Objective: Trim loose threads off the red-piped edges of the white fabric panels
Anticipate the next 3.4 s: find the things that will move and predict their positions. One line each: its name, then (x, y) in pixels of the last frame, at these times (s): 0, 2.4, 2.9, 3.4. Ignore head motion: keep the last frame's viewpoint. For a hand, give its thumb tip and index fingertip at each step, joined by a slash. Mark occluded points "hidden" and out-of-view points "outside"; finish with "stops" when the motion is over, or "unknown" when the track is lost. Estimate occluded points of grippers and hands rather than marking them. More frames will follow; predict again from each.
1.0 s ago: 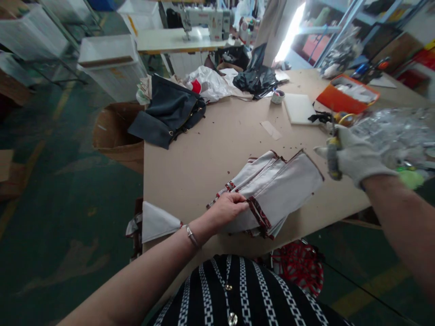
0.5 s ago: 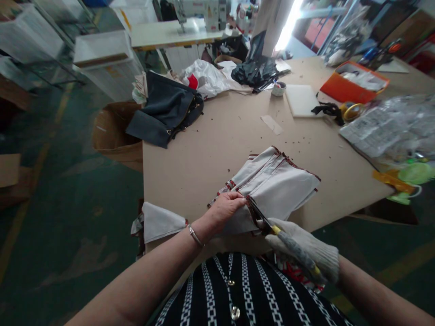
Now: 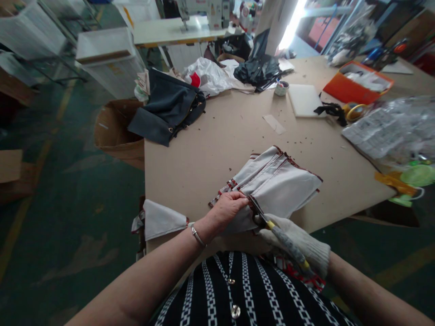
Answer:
yellow-handled scissors: (272, 226) hidden (279, 220) (272, 230)
white fabric panel with red piping: (241, 222) (335, 201) (290, 187) (290, 187)
white fabric panel with red piping: (163, 220) (137, 256) (152, 246) (153, 246)
left hand: (250, 203)/(248, 207) (252, 232)/(244, 242) (248, 205)/(248, 207) (250, 204)/(248, 205)

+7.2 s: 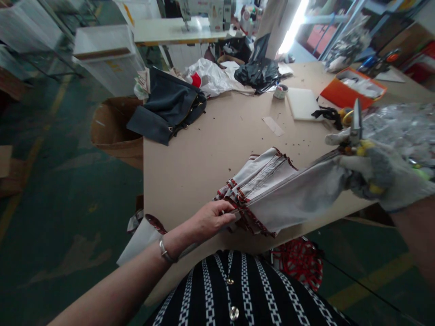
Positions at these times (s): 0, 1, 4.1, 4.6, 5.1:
yellow-handled scissors: hidden (266, 222) (272, 231) (265, 229) (263, 229)
white fabric panel with red piping: (299, 197) (287, 192) hidden hidden hidden
left hand: (235, 218)/(236, 223) (249, 203)/(249, 206) (242, 208)/(241, 213) (244, 213)/(246, 216) (245, 215)/(248, 218)

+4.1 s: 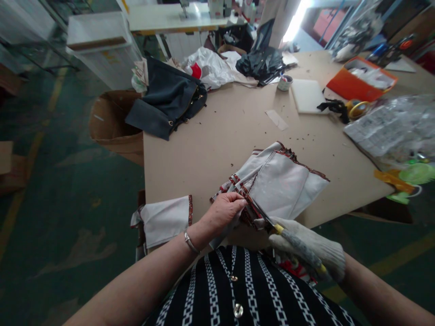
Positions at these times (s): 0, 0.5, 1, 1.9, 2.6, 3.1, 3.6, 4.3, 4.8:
yellow-handled scissors: (278, 228) (271, 226) (268, 225) (265, 200) (282, 183) (301, 201) (290, 202) (285, 200) (284, 199)
white fabric panel with red piping: (221, 235) (220, 239) (220, 239) (235, 224) (258, 206) (252, 205) stops
left hand: (247, 204)/(246, 209) (248, 209)/(251, 212) (249, 211)/(252, 214) (247, 203)/(253, 204) (267, 191)/(273, 190) (273, 185)/(275, 186) stops
right hand: (271, 242)/(259, 229) (260, 237)/(249, 220) (257, 235)/(248, 220) (263, 201)/(257, 185) (271, 190)/(268, 178) (289, 203)/(288, 182) (281, 207)/(278, 187) (286, 204)/(276, 181) (287, 204)/(276, 180)

